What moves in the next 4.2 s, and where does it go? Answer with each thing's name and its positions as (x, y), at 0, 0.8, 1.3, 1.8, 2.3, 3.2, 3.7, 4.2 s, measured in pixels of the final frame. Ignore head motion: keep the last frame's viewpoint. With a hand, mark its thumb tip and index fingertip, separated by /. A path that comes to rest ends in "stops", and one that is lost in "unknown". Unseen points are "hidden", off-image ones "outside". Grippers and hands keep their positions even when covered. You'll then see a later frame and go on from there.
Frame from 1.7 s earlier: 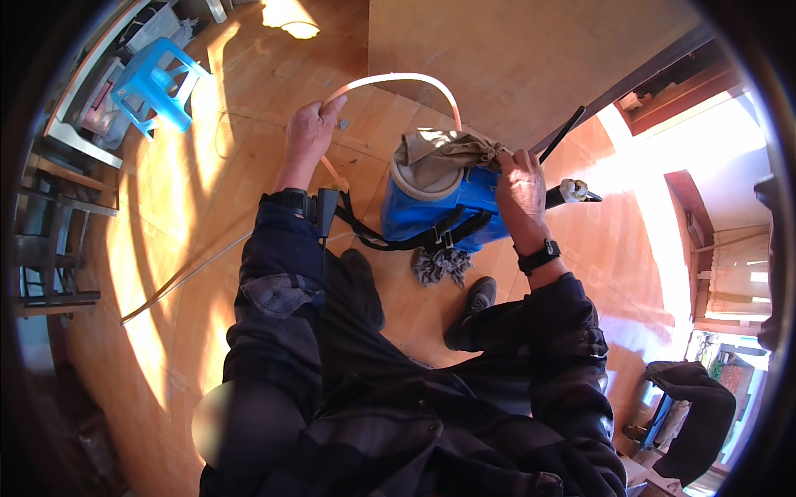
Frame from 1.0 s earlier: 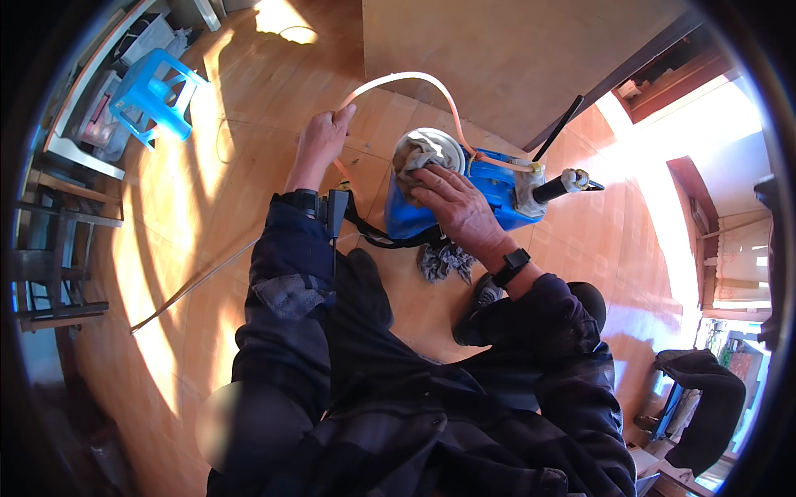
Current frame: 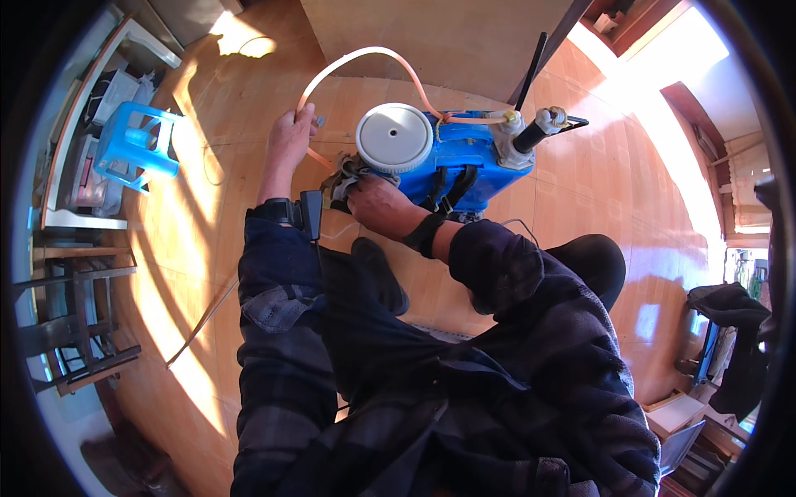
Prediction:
grey-brown cleaning rag: (348, 181) (481, 148) (438, 158) (411, 185) (481, 150) (433, 156) (407, 207) (443, 150)
blue backpack sprayer tank: (445, 159) (445, 159) (448, 156) (449, 155) (441, 164) (446, 155) (445, 153) (429, 174)
orange sprayer hose: (367, 50) (410, 26) (434, 58) stops
left hand: (313, 102)/(311, 121) (338, 100)/(327, 95) (371, 132)/(358, 122) (375, 132)/(359, 121) (377, 129)/(364, 118) (376, 131)/(363, 118) (376, 132)/(361, 121) (408, 166)/(373, 112)
right hand: (359, 205)/(353, 195) (493, 143)/(495, 121) (439, 183)/(437, 157) (421, 205)/(412, 191) (479, 168)/(477, 153) (433, 182)/(430, 170) (429, 201)/(414, 188) (439, 124)/(432, 94)

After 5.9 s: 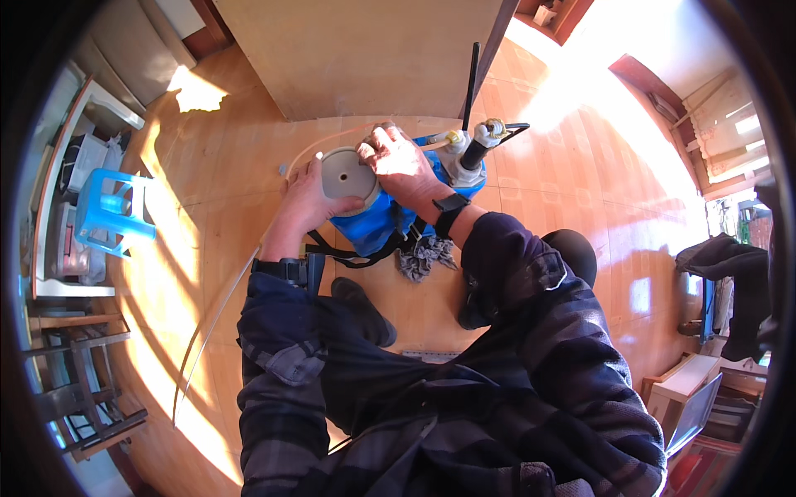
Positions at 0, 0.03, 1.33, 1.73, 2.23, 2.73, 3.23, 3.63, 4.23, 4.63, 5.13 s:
grey-brown cleaning rag: (373, 145) (376, 148) (483, 167) (445, 208) (478, 187) (488, 167) (488, 170) (469, 180) (502, 135) (500, 131) (484, 144)
blue backpack sprayer tank: (388, 205) (387, 206) (402, 193) (392, 191) (400, 191) (402, 187) (403, 187) (403, 188) (402, 196) stops
left hand: (360, 207)/(326, 156) (359, 207)/(326, 157) (365, 203)/(327, 151) (358, 201)/(329, 153) (363, 201)/(329, 148) (364, 202)/(328, 148) (366, 201)/(327, 148) (366, 202)/(328, 145) (366, 184)/(325, 151) stops
right hand: (372, 158)/(364, 148) (376, 166)/(368, 153) (478, 178)/(483, 161) (458, 203)/(455, 188) (460, 208)/(459, 194) (507, 154)/(514, 149) (492, 170)/(495, 152) (483, 184)/(472, 159) (508, 137)/(497, 117) (502, 134)/(494, 117) (482, 144)/(482, 127)

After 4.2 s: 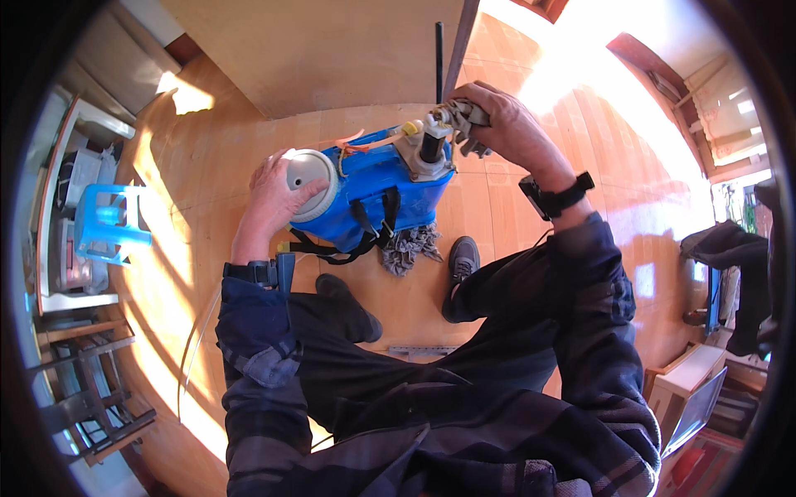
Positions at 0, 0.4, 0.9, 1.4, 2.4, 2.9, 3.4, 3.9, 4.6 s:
grey-brown cleaning rag: (465, 122) (465, 117) (454, 131) (490, 149) (454, 174) (394, 241) (400, 255) (408, 221) (415, 206)
black shoulder strap with buckle: (367, 232) (367, 232) (367, 232) (367, 232) (367, 232) (367, 232) (367, 223) (369, 224) (394, 235)
left hand: (327, 185)/(289, 153) (323, 179)/(287, 149) (325, 179)/(287, 147) (327, 178)/(289, 147) (331, 185)/(292, 143) (302, 168)/(285, 142) (372, 228)/(352, 239) (385, 227)/(380, 233) (411, 253)/(397, 257)
right hand: (473, 123)/(458, 102) (467, 121)/(456, 102) (451, 132)/(452, 113) (498, 130)/(493, 130) (450, 179)/(451, 171) (405, 222)/(406, 222) (404, 247)/(407, 243) (422, 208)/(425, 202) (427, 205)/(430, 200)

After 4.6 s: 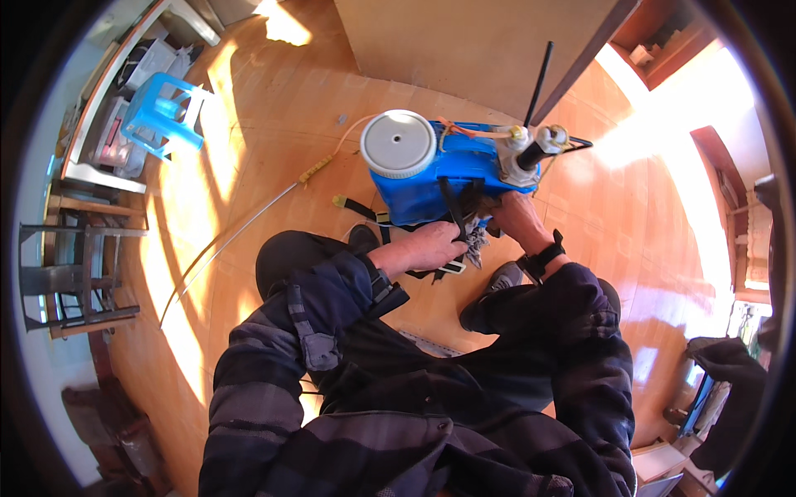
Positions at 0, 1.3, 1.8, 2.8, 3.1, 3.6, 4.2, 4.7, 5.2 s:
grey-brown cleaning rag: (480, 206) (470, 204) (486, 240) (485, 250) (492, 252) (505, 224) (466, 286) (496, 247) (474, 250)
black shoulder strap with buckle: (456, 224) (484, 251) (493, 246) (492, 220) (492, 224) (494, 212) (476, 224) (511, 192) (451, 174)
left hand: (467, 246)/(450, 246) (499, 240)/(487, 251) (487, 190)/(482, 199) (497, 177)/(500, 199) (498, 185)/(499, 199) (502, 199)/(498, 196) (481, 163)/(491, 167) (505, 211)/(495, 205) (439, 136)/(446, 122)
right hand: (492, 210)/(496, 206) (499, 177)/(477, 178) (489, 216)/(479, 224) (495, 230)/(479, 229) (499, 239)/(492, 239) (516, 207)/(503, 206) (469, 282)/(461, 269) (488, 239)/(489, 236) (474, 268)/(479, 257)

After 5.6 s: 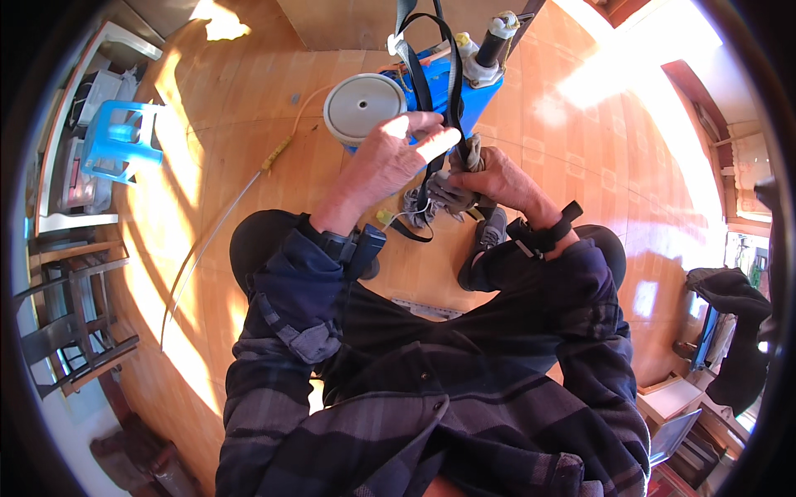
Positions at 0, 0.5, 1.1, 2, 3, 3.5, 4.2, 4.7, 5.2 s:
grey-brown cleaning rag: (458, 180) (453, 184) (458, 187) (488, 153) (434, 206) (437, 164) (488, 195) (457, 254) (497, 155)
black shoulder strap with buckle: (455, 99) (398, 99) (394, 82) (437, 108) (439, 190) hidden hidden hidden hidden
black shoulder strap with buckle: (420, 205) (420, 205) (420, 205) (420, 205) (469, 162) (452, 137) (466, 136) (460, 176) (470, 121)
left hand: (443, 136)/(442, 124) (381, 88)/(388, 73) (410, 114)/(420, 99) (396, 141)/(390, 157) (409, 163)/(406, 152) (468, 182)/(456, 172) (481, 138)/(476, 163) (476, 123)/(488, 135) (477, 115)/(488, 123)
right hand: (452, 182)/(457, 180) (451, 191)/(455, 180) (452, 195)/(458, 186) (478, 149)/(481, 148) (445, 186)/(428, 172) (430, 185)/(440, 187) (478, 169)/(472, 157) (458, 246)/(454, 230) (510, 138)/(496, 124)

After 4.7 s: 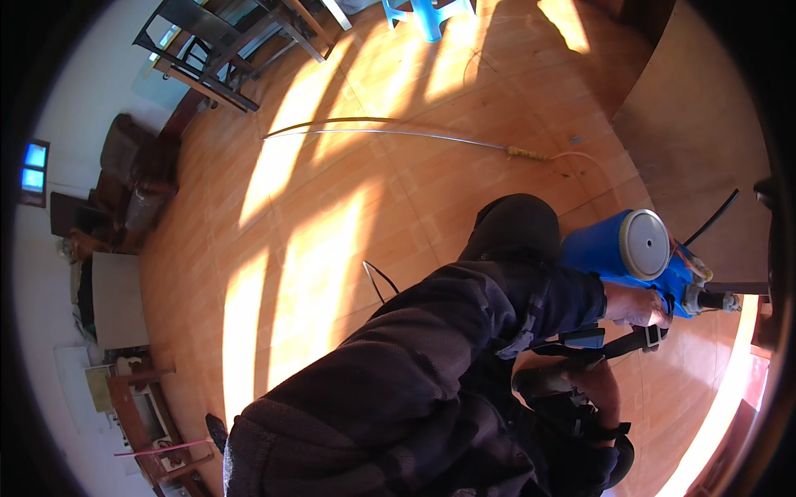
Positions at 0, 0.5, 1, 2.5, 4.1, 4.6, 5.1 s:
grey-brown cleaning rag: (566, 370) (645, 348) (611, 357) (614, 354) stops
black shoulder strap with buckle: (632, 340) (666, 321) (655, 332) (677, 333) (657, 307) (669, 277) (678, 290)
left hand: (668, 327)/(663, 339) (673, 324)/(669, 333) (681, 316)/(670, 322) (646, 349)/(643, 340) (644, 347)/(647, 337) (666, 323)/(663, 313) (645, 288)/(667, 295)
right hand: (574, 368)/(580, 355) (663, 351)/(663, 332) (601, 359)/(606, 340) (615, 341)/(617, 334) (635, 352)/(646, 324) (621, 346)/(623, 327) (612, 351)/(614, 323)

